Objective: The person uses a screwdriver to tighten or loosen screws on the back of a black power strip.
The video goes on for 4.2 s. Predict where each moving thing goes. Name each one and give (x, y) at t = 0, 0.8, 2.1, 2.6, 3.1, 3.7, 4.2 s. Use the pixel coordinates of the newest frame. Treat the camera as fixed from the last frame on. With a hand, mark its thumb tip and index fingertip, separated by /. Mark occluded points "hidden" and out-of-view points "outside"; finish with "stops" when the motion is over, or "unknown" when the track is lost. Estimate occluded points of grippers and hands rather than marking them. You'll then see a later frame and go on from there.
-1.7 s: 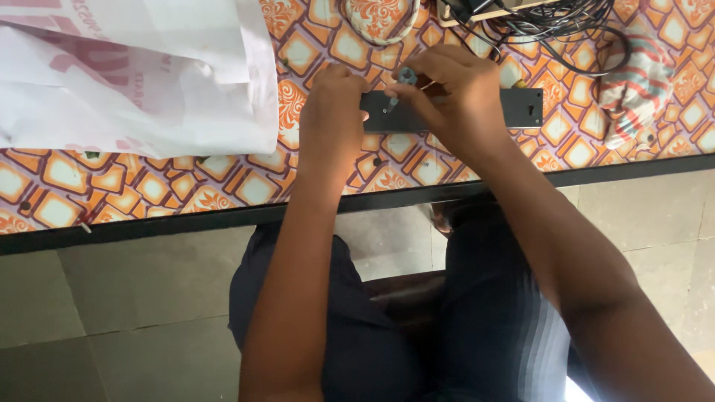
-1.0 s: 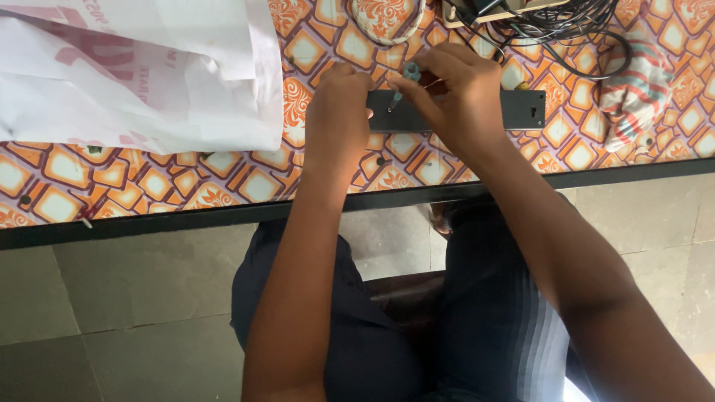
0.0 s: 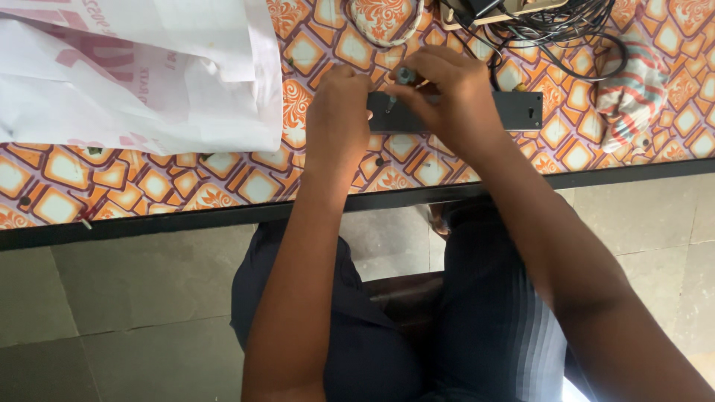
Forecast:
left hand: (361, 106)/(369, 88) (395, 102)/(383, 97) (406, 93)/(396, 82) (401, 105)/(408, 56) (413, 106)/(384, 93) (395, 100)/(401, 64) (398, 90)/(372, 82)
right hand: (387, 88)/(402, 66) (397, 99)/(386, 39) (403, 89)/(413, 65) (404, 88)/(389, 80) (399, 115)/(411, 92) (394, 103)/(395, 94) (387, 104)/(394, 91)

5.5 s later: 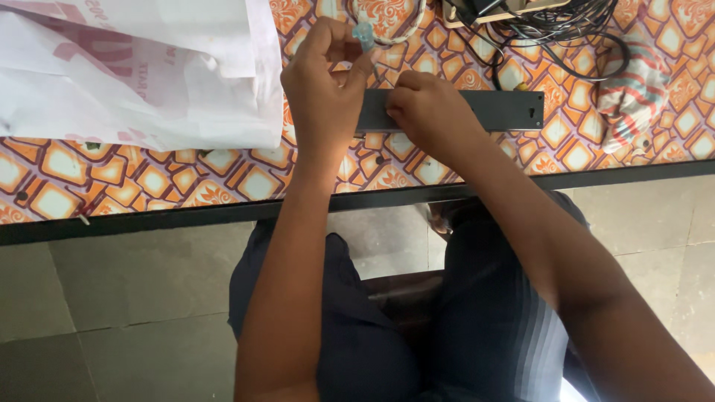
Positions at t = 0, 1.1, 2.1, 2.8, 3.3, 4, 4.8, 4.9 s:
clear blue-handled screwdriver: (361, 38) (364, 39) (361, 39) (374, 78) (376, 85) (374, 84) (382, 76) (382, 74)
left hand: (372, 49)/(354, 41) (381, 48)/(357, 40) (376, 48)/(355, 38) (370, 116)/(363, 75) (369, 119)/(364, 76) (360, 117)/(362, 80) (370, 114)/(368, 75) (370, 105)/(367, 69)
right hand: (390, 111)/(395, 108) (394, 107)/(398, 108) (391, 128)/(389, 108) (397, 133)/(393, 101) (392, 134)/(388, 104) (396, 113)/(392, 96) (411, 109)/(398, 104) (411, 112)/(397, 102)

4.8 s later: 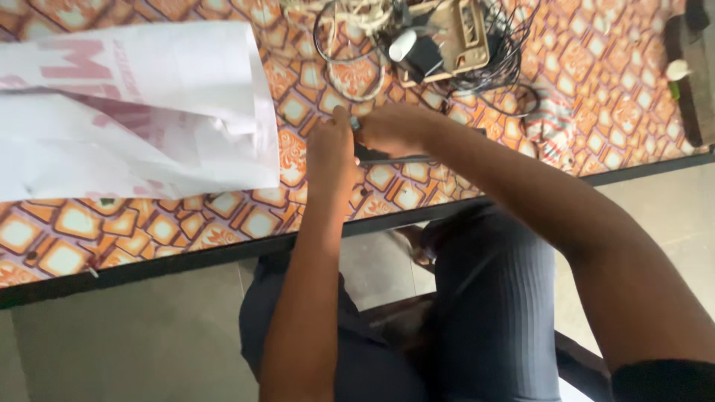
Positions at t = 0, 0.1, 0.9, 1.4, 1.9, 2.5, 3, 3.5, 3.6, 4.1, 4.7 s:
black power strip: (404, 145) (407, 146) (411, 149) (401, 143) (401, 143) (394, 140) (395, 139) (395, 138) (398, 138) (407, 138) (418, 126)
clear blue-handled screwdriver: (354, 124) (354, 123) (356, 125) (384, 121) (375, 123) (380, 120) (376, 121) (374, 121) (374, 121) (380, 116) (374, 123)
left hand: (348, 154)/(344, 124) (347, 147)/(342, 120) (350, 149)/(345, 124) (367, 133)/(375, 112) (376, 134)/(366, 123) (335, 155)/(334, 130) (337, 158)/(336, 127) (335, 156)/(336, 130) (338, 154)/(337, 128) (344, 159)/(344, 131) (371, 128)/(381, 96)
right hand: (379, 146)/(369, 145) (380, 149)/(368, 143) (376, 146)/(370, 137) (372, 128)/(374, 105) (375, 129)/(375, 114) (384, 119)/(386, 103) (379, 121)/(376, 107) (381, 124)/(374, 112) (381, 124)/(373, 108) (375, 124)/(376, 107) (383, 128)/(375, 110)

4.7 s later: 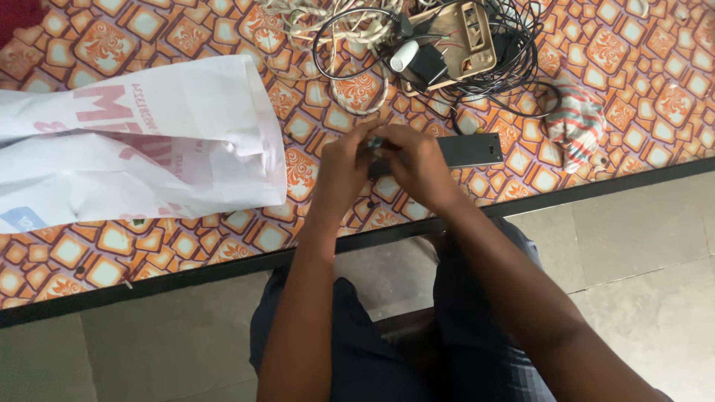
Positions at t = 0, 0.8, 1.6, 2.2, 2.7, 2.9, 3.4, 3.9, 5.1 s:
clear blue-handled screwdriver: (373, 146) (377, 133) (377, 135) (375, 133) (368, 140) (368, 139) (377, 136) (379, 141) (349, 149)
left hand: (371, 150)/(379, 118) (379, 140)/(368, 135) (371, 144)/(366, 136) (374, 136)/(365, 132) (365, 150)/(368, 129) (365, 143)/(364, 141) (378, 146)/(367, 143) (377, 152)/(378, 137) (351, 199)/(342, 154)
right hand: (383, 151)/(373, 134) (375, 140)/(372, 126) (376, 149)/(370, 109) (369, 140)/(368, 124) (371, 150)/(361, 136) (370, 149)/(362, 123) (374, 144)/(372, 118) (382, 133)/(372, 111) (379, 176)/(379, 173)

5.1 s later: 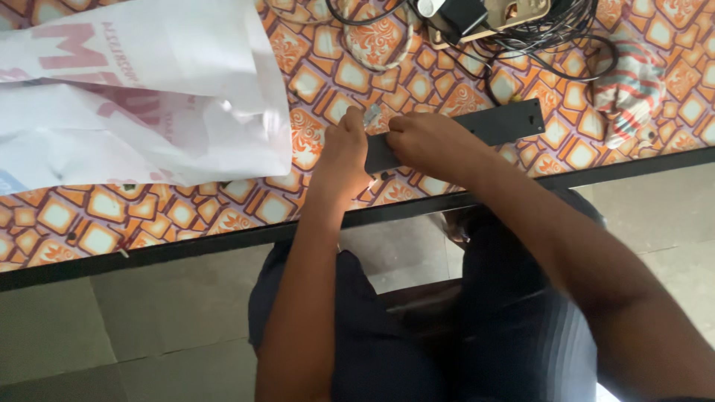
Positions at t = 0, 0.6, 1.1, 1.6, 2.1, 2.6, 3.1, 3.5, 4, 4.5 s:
black power strip: (442, 136) (430, 139) (433, 138) (432, 126) (432, 126) (432, 126) (432, 126) (432, 126) (436, 128) (447, 110)
clear blue-handled screwdriver: (368, 118) (360, 111) (362, 108) (313, 76) (328, 79) (332, 85) (333, 88) (335, 88) (371, 120) (374, 98)
small metal screw: hidden hidden hidden (362, 183) (362, 183) (362, 183) (359, 174) (380, 174) hidden hidden
left hand: (367, 176)/(360, 124) (362, 162)/(353, 118) (364, 168)/(352, 114) (321, 114)/(305, 85) (334, 111)/(312, 88) (340, 115)/(317, 90) (339, 116)/(319, 97) (339, 116)/(319, 94) (374, 164)/(364, 120) (387, 147)/(367, 98)
right hand: (401, 151)/(401, 148) (397, 153)/(398, 147) (415, 159)/(405, 133) (389, 180)/(390, 171) (372, 187)/(374, 180) (368, 193)/(357, 173) (365, 179)/(358, 172) (387, 168)/(377, 169) (420, 157)/(411, 145) (440, 164)/(437, 151)

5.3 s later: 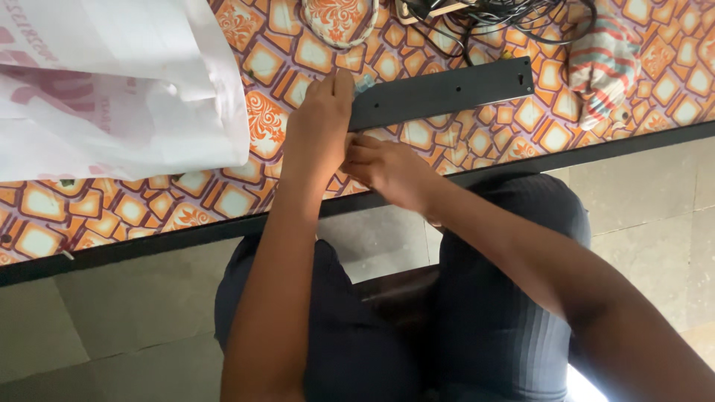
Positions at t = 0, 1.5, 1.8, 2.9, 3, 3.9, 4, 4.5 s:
black power strip: (427, 96) (442, 112) (497, 81) (558, 52) (556, 60) (541, 50) stops
clear blue-handled screwdriver: (359, 87) (540, 56) (636, 28) (648, 58) (651, 57) (656, 53) (650, 56) (640, 59)
left hand: (339, 123)/(344, 89) (376, 137)/(358, 96) (467, 107)/(440, 25) (571, 32)/outside (575, 29)/outside (554, 35)/outside (556, 36)/outside (550, 40)/outside
right hand: (361, 180)/(342, 168) (598, 38)/(574, 36) (677, 30)/(658, 26) (686, 66)/(644, 41) (682, 67)/(646, 37) (657, 64)/(661, 39) (650, 63)/(654, 42) (635, 62)/(639, 42)

